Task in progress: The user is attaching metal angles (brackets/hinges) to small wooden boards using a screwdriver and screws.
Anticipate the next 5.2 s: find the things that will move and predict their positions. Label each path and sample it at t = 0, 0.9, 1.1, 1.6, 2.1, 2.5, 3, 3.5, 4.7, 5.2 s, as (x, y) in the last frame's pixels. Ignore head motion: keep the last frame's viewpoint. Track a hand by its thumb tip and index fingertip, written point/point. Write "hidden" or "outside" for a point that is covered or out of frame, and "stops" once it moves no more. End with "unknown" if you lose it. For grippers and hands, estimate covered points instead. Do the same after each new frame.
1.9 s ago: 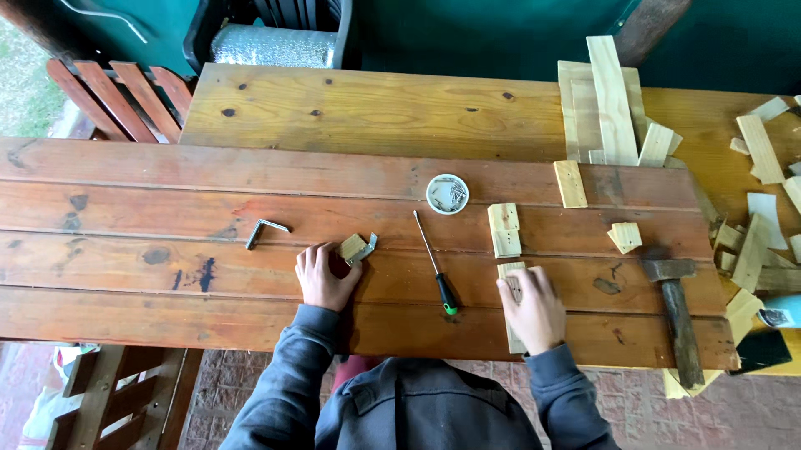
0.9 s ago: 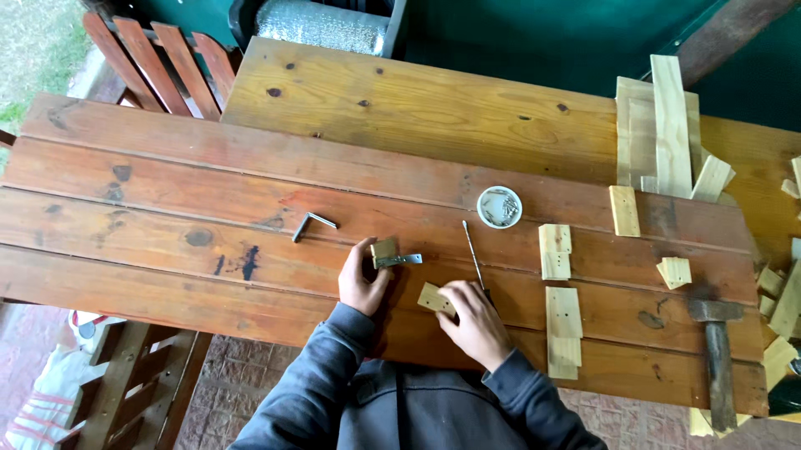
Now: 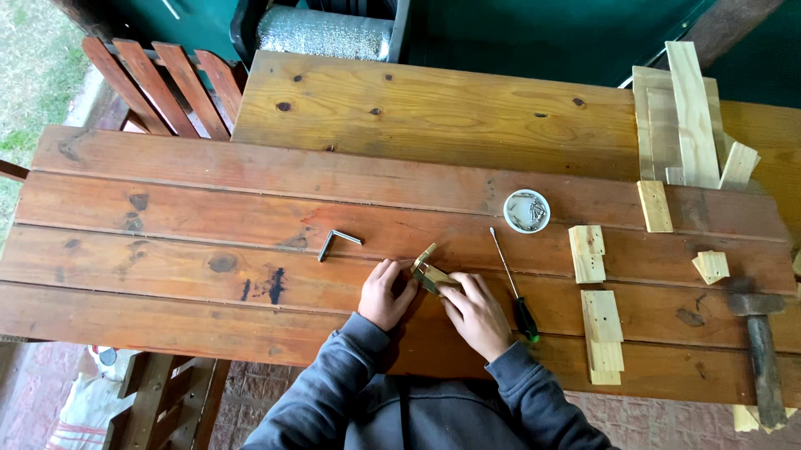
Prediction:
left hand: (418, 280)/(415, 265) (421, 275)/(421, 262) (423, 275)/(419, 267) (421, 270)/(419, 261) (404, 262)/(407, 252) (415, 267)/(410, 260) (424, 265)/(416, 258) (422, 260)/(417, 253) (430, 278)/(425, 260) (429, 277)/(427, 258)

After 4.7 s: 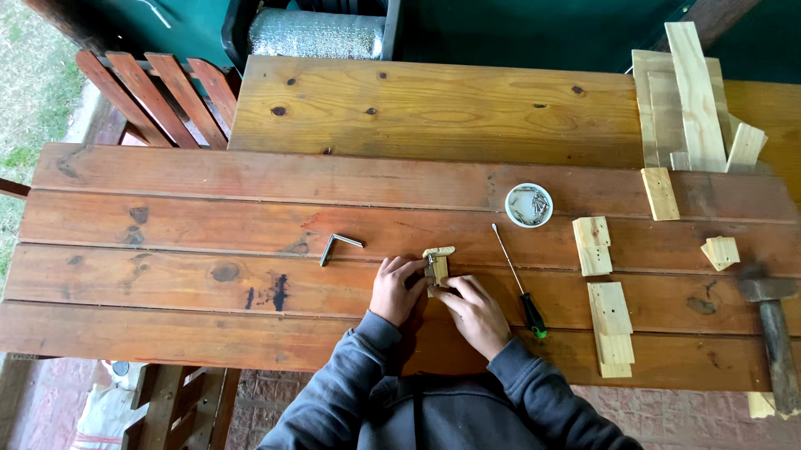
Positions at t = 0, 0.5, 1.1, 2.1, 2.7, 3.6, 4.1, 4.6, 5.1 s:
right hand: (446, 299)/(431, 293) (445, 299)/(432, 295) (445, 298)/(435, 299) (450, 298)/(446, 296) (536, 205)/(531, 199) (434, 271)/(436, 273) (431, 278)/(429, 273) (433, 288)/(432, 269) (435, 289)/(434, 272)

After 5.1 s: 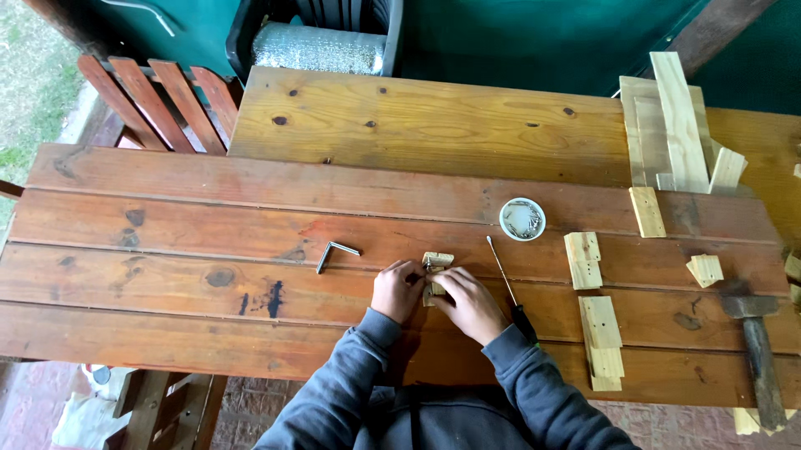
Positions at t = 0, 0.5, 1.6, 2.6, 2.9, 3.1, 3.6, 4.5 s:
screwdriver with black and green handle: (512, 294) (511, 294) (453, 267) (442, 262) (441, 263) (432, 264) stops
right hand: (431, 298)/(430, 281) (499, 312)/(515, 305) (473, 272)/(471, 241) (456, 263)/(448, 235) (437, 268)/(447, 246) (429, 271)/(428, 251) (443, 264)/(440, 249) (436, 269)/(435, 255)

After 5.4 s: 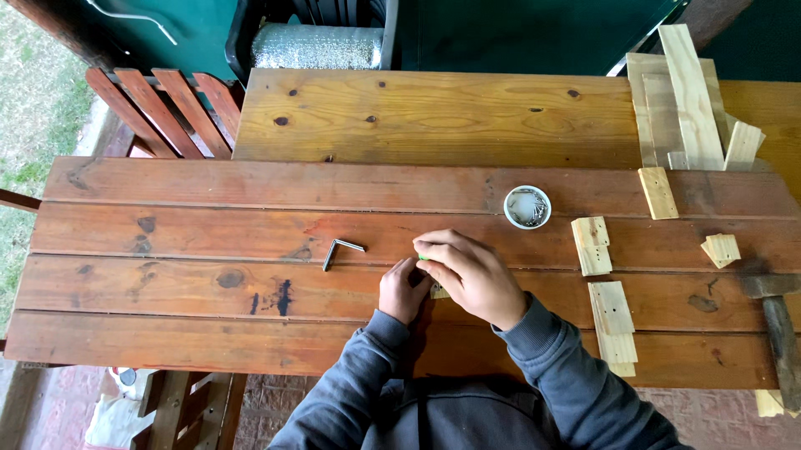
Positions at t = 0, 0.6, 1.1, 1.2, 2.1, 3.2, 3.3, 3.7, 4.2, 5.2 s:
screwdriver with black and green handle: (423, 261) (417, 256) (429, 233) (430, 231) (483, 247) (492, 287) stops
right hand: (419, 260)/(414, 250) (412, 258)/(412, 249) (419, 235)/(405, 225) (420, 236)/(410, 227) (469, 248)/(488, 230) (520, 215)/(516, 208) (519, 215)/(515, 212) (517, 210)/(517, 209) (440, 286)/(442, 287) (436, 289)/(438, 289)

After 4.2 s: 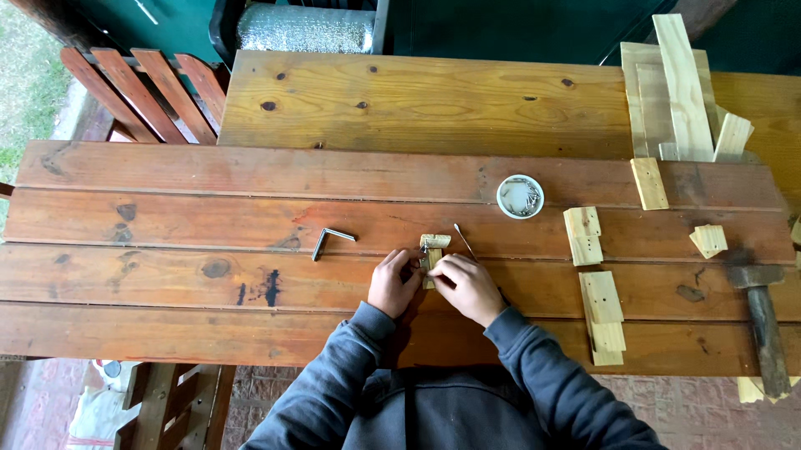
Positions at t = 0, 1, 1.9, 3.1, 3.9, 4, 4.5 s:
screwdriver with black and green handle: (481, 267) (481, 267) (481, 267) (559, 240) (461, 266) (461, 269) (437, 274)
left hand: (423, 270)/(423, 257) (424, 277)/(422, 271) stops
right hand: (433, 276)/(435, 276) (428, 278)/(431, 279) (434, 279)/(435, 284) (566, 255)/(589, 236) (457, 268)/(468, 244) (449, 269)/(462, 248) (428, 282)/(421, 257)

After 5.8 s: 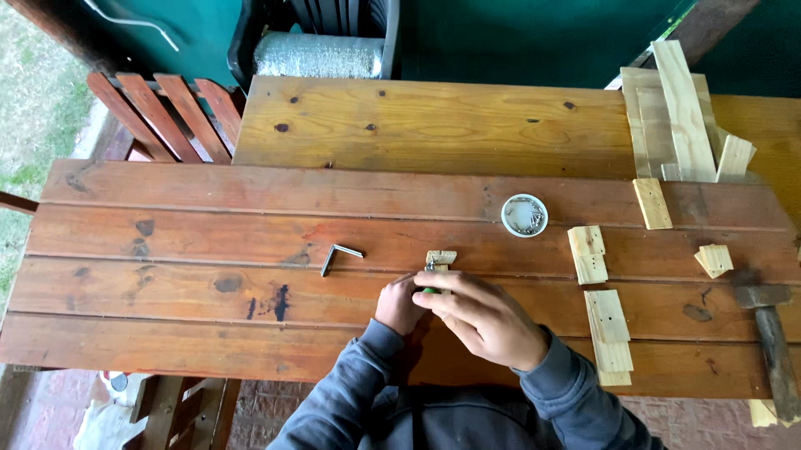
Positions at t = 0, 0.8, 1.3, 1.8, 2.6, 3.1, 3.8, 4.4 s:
screwdriver with black and green handle: (429, 291) (439, 310) (439, 297) (461, 280) (450, 295) (450, 283) (450, 296) (440, 297)
right hand: (436, 309)/(412, 302) (437, 318)/(422, 302) (434, 308)/(423, 289) (450, 290)/(469, 263) (440, 301)/(443, 287) (458, 287)/(437, 262) (436, 304)/(447, 290) (432, 307)/(432, 297)

